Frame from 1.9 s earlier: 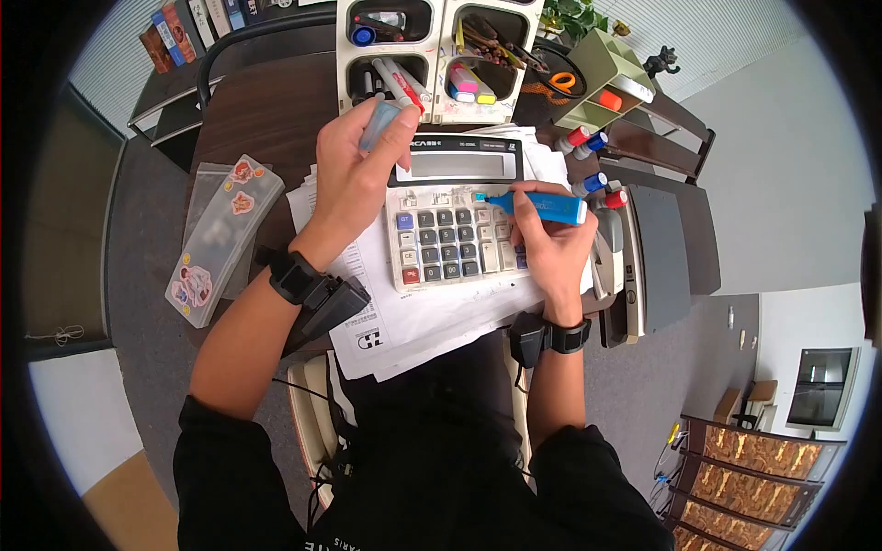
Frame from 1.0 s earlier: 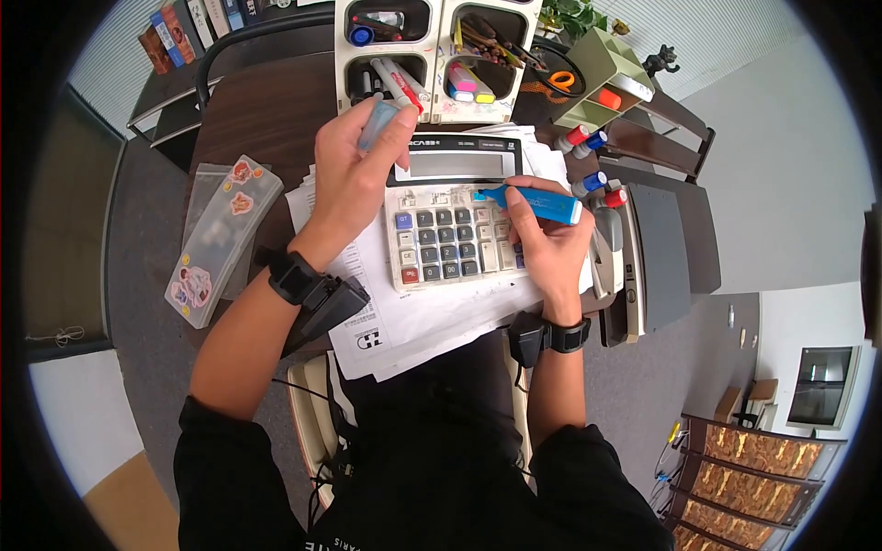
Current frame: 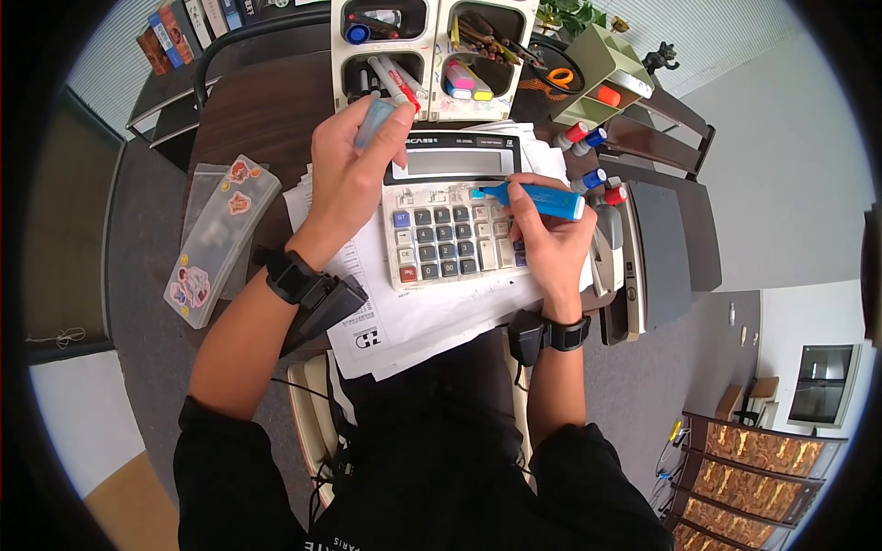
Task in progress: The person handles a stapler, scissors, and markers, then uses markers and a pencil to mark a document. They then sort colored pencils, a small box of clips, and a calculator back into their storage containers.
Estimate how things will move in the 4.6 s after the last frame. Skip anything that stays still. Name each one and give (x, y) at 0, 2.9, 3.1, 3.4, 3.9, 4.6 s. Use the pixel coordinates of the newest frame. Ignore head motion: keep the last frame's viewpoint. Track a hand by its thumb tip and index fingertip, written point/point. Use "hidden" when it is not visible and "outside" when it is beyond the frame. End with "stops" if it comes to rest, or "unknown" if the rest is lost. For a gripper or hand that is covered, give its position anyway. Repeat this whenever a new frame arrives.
blue highlighter: (536, 198) (537, 200) (539, 201) (551, 203) (595, 111) (577, 117)
translucent blue highlighter cap: (373, 121) hidden (374, 122) (374, 121) (409, 120) (443, 143)
right hand: (513, 189)/(511, 183) (513, 193)/(512, 186) (515, 194)/(513, 187) (525, 192)/(522, 184) (578, 101)/(575, 91) (567, 116)/(562, 105)

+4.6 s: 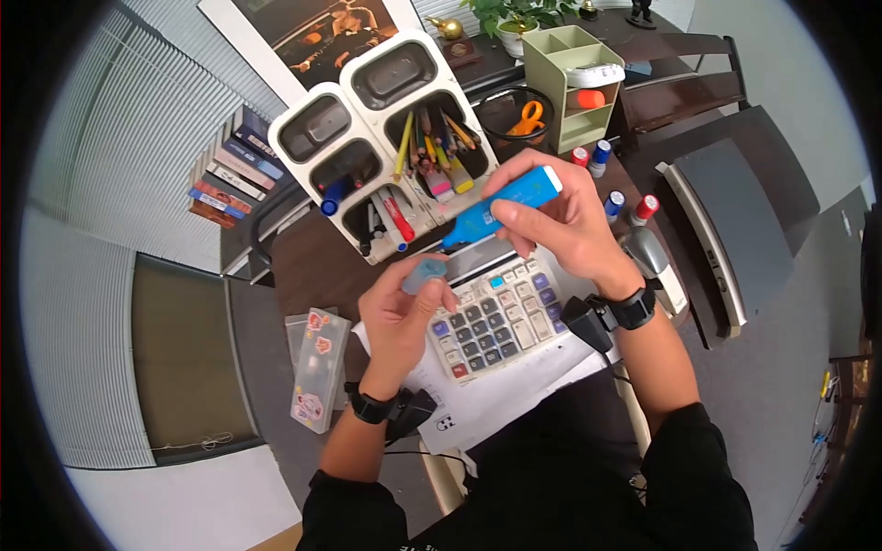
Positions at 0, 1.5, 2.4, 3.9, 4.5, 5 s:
blue highlighter: (506, 204) (491, 222) (470, 160) stops
translucent blue highlighter cap: (423, 274) (434, 255) hidden hidden hidden hidden
yellow highlighter: (456, 172) (456, 172) (456, 172) (462, 179) (464, 183) (462, 224)
translucent yellow highlighter cap: (462, 182) (462, 182) (462, 182) (472, 198) (473, 199) (461, 256)
left hand: (439, 285)/(441, 260) (414, 271)/(417, 247) (399, 273)/(412, 253) (415, 277)/(430, 215) (413, 276)/(431, 217) (439, 294)/(450, 229)
right hand: (495, 211)/(491, 196) (499, 223)/(496, 213) (504, 180)/(497, 161) (500, 201)/(484, 190) (492, 198)/(479, 186) (486, 249)/(471, 247)

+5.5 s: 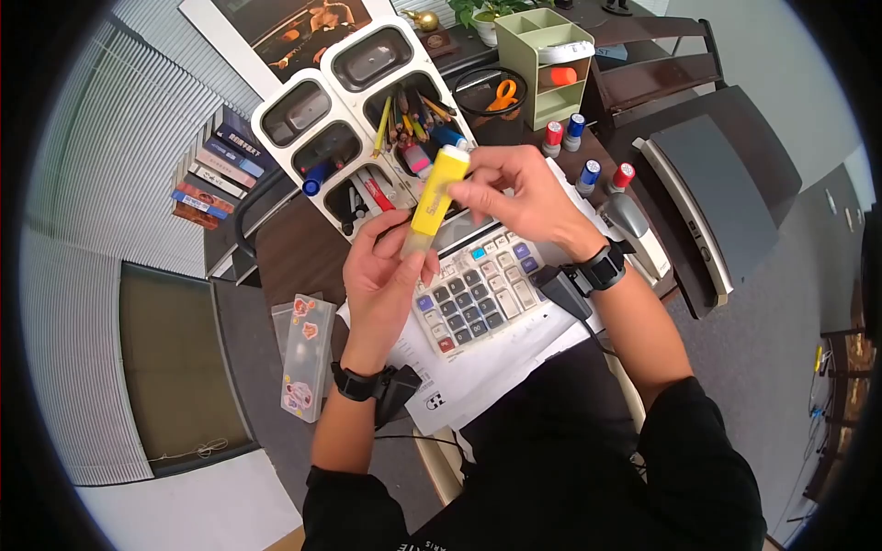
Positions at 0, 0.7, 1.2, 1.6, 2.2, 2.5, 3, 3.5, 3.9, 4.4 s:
yellow highlighter: (437, 198) (470, 222) (469, 223) (472, 224) (513, 155) (527, 221) (521, 236) stops
translucent yellow highlighter cap: (416, 247) (433, 266) (428, 268) (435, 269) (389, 249) stops
left hand: (417, 252)/(411, 210) (431, 266)/(455, 272) (435, 267)/(457, 273) (430, 271)/(454, 278) (365, 244)/(407, 242) (367, 243)/(407, 242) (375, 241)/(410, 243) unknown
right hand: (450, 195)/(454, 192) (448, 234)/(440, 238) (448, 226)/(436, 230) (451, 228)/(442, 237) (493, 142)/(487, 153) (507, 229)/(508, 220) (505, 236)/(506, 228) (507, 238)/(509, 228) (505, 239)/(506, 228) (511, 232)/(510, 223)

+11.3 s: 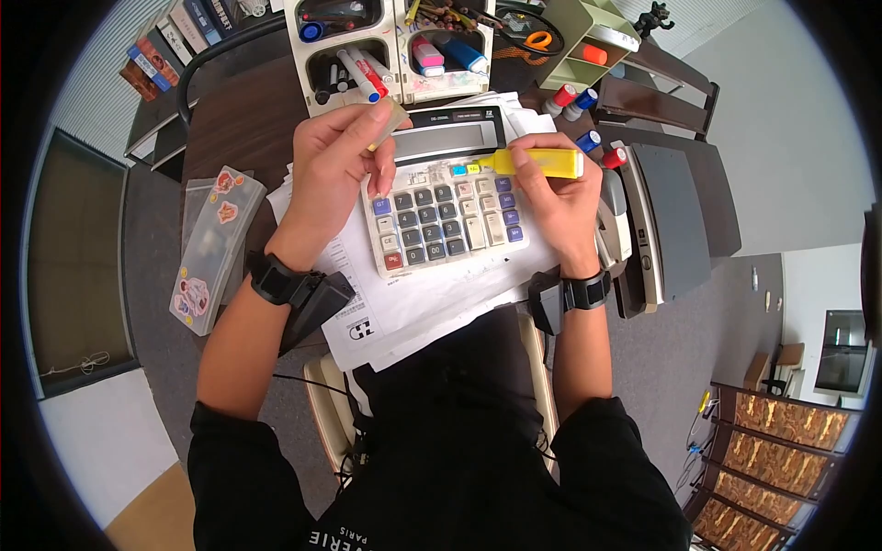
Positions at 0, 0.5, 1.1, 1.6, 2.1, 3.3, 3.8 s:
yellow highlighter: (533, 163) (533, 162) (528, 162) (554, 159) (542, 168) (507, 182) (537, 169)
translucent yellow highlighter cap: (387, 121) (387, 121) (388, 121) (423, 126) (445, 156) (440, 176) (473, 168)
left hand: (378, 103)/(408, 125) (377, 103)/(408, 125) (375, 104)/(409, 123) (401, 123)/(434, 129) (440, 163)/(452, 142) (439, 170)/(453, 160) (443, 160)/(459, 156)
right hand: (517, 156)/(514, 148) (515, 156)/(514, 148) (509, 159)/(508, 150) (543, 156)/(542, 141) (540, 169)/(531, 146) (544, 173)/(484, 162) (558, 161)/(531, 151)

